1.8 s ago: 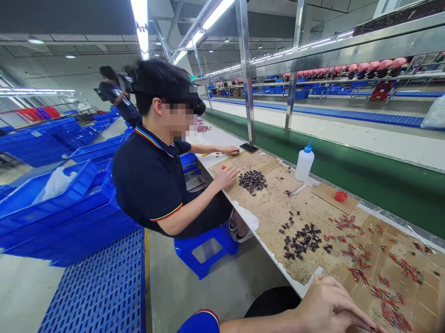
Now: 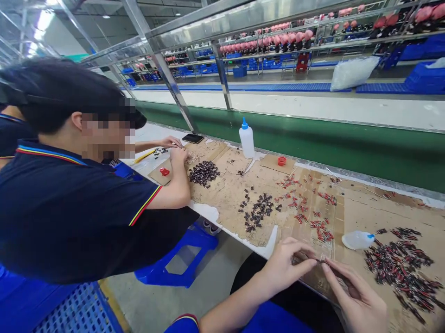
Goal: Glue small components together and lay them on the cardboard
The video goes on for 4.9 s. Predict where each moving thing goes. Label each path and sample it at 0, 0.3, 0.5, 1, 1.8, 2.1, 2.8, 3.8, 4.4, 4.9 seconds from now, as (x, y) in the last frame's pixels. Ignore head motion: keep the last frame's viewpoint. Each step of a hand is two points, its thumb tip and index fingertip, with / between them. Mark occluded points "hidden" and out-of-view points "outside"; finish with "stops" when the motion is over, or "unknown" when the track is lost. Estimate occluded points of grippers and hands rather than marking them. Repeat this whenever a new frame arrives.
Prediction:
small glue bottle with blue tip: (357, 240) (357, 240) (357, 240) (358, 254) (336, 259) (331, 257) (334, 257) (363, 259) stops
left hand: (313, 261)/(316, 253) (275, 211)/(282, 212) (278, 210)/(282, 213) (295, 241)/(297, 245) (295, 247)/(299, 243) (295, 246)/(299, 243) (295, 246)/(298, 245) (312, 240)/(317, 244) (295, 244)/(302, 242) (299, 247)/(304, 251)

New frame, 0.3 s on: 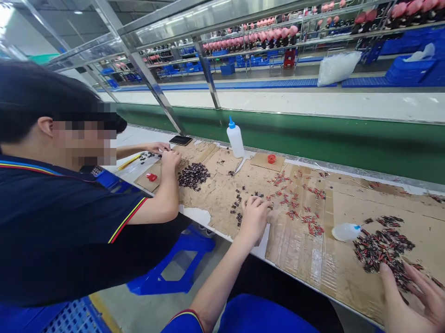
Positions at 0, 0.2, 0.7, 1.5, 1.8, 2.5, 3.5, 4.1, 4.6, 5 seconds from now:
small glue bottle with blue tip: (346, 232) (346, 232) (347, 245) (326, 252) (322, 250) (325, 250) (351, 250) stops
small black component: hidden hidden hidden (293, 242) (294, 242) (294, 242) hidden (294, 243) (300, 245) (302, 247)
left hand: (267, 208)/(273, 210) (270, 208)/(274, 210) (287, 237)/(290, 241) (288, 243)/(291, 239) (287, 242)/(292, 239) (287, 242)/(291, 240) (304, 234)/(309, 238) (287, 240)/(294, 237) (291, 243)/(296, 246) (298, 245)/(302, 250)

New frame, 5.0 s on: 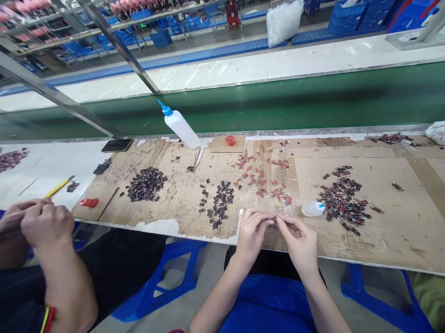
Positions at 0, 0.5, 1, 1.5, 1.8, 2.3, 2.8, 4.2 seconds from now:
small glue bottle with blue tip: (314, 209) (314, 209) (314, 209) (314, 209) (319, 210) (305, 218) (301, 218) (306, 206)
small black component: (274, 218) (274, 219) (292, 224) hidden hidden hidden hidden hidden
small red component: (276, 218) (276, 219) (296, 224) hidden hidden hidden hidden hidden
left hand: (270, 218)/(275, 220) (272, 222)/(274, 220) (284, 224)/(287, 217) (240, 186)/(245, 187) (271, 211)/(274, 214) (273, 220)/(275, 217) (272, 220)/(277, 221) (282, 201)/(280, 202)
right hand: (277, 220)/(275, 218) (276, 224)/(273, 221) (301, 226)/(301, 225) (304, 208)/(316, 202) (306, 215)/(320, 210) (303, 213)/(305, 216) (298, 213)/(300, 218) (295, 211)/(325, 200)

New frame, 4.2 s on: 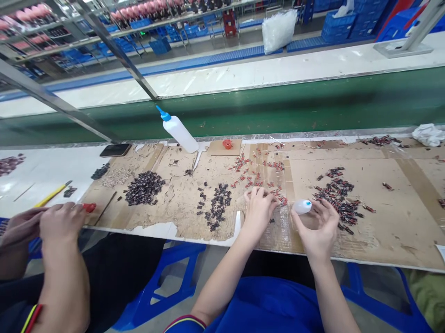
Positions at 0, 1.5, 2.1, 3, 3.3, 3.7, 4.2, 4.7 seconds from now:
small glue bottle with blue tip: (301, 206) (301, 206) (301, 206) (301, 206) (301, 206) (300, 206) (310, 219) (298, 220)
small black component: (272, 220) (276, 221) (278, 226) (289, 228) hidden hidden hidden hidden
small red component: hidden (273, 221) (276, 226) (285, 228) hidden hidden hidden hidden
left hand: (278, 202)/(276, 203) (269, 222)/(273, 223) (274, 227)/(278, 227) (285, 232)/(289, 229) (238, 194)/(242, 190) (224, 186)/(229, 187) (267, 218)/(273, 216) (264, 221)/(268, 215)
right hand: (291, 211)/(319, 200) (277, 224)/(276, 222) (278, 226)/(278, 225) (289, 233)/(287, 229) (331, 220)/(339, 208) (292, 209)/(301, 202) (304, 219)/(308, 213) (292, 214)/(293, 219)

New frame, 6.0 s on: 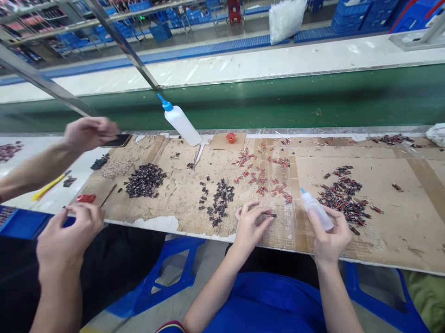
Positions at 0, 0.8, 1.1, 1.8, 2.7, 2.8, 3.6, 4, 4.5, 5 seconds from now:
small glue bottle with blue tip: (316, 211) (314, 209) (314, 209) (314, 209) (314, 209) (314, 209) (310, 218) (307, 219) (299, 218) (300, 218)
small black component: (274, 216) (273, 216) (278, 216) (279, 218) (322, 224) hidden hidden hidden hidden hidden
small red component: hidden hidden (274, 216) (277, 218) (319, 223) hidden hidden hidden hidden hidden
left hand: (268, 217)/(271, 211) (249, 207)/(251, 208) (86, 201)/(138, 199) (274, 217)/(279, 218) (284, 216)/(283, 204) (248, 192)/(251, 190) (271, 215)/(275, 214) stops
right hand: (308, 210)/(318, 209) (287, 226)/(293, 219) (282, 220)/(279, 218) (279, 219)/(278, 218) (325, 230)/(324, 226) (348, 222)/(349, 217) (302, 221)/(304, 212) (300, 214)/(300, 217) (292, 213)/(294, 218) (293, 213)/(293, 215)

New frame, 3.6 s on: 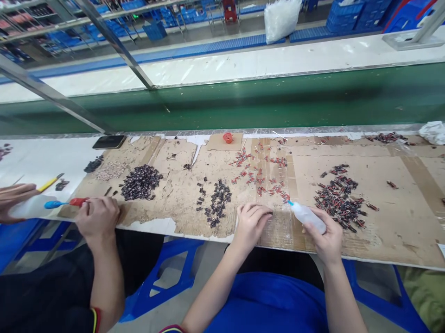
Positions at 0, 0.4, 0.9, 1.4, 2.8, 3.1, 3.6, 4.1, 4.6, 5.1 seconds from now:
small glue bottle with blue tip: (308, 217) (305, 218) (297, 217) (298, 217) (315, 217) stops
small black component: (270, 214) (272, 215) (272, 215) (272, 215) (273, 217) (273, 216) (275, 217) (274, 219) (273, 221) (271, 223)
left hand: (269, 215)/(273, 214) (267, 217)/(271, 213) (268, 217)/(271, 215) (268, 217)/(271, 215) (258, 194)/(261, 195) (260, 195)/(263, 196) (270, 219)/(270, 212) (266, 216)/(273, 216) (269, 221)/(274, 221) (267, 224)/(270, 222)
right hand: (300, 220)/(302, 212) (298, 213)/(299, 217) (290, 212)/(292, 217) (291, 212)/(291, 215) (296, 239)/(312, 245) (273, 220)/(273, 214) (280, 218)/(276, 215) (276, 223)/(273, 221) (276, 223)/(271, 222) (273, 227)/(268, 224)

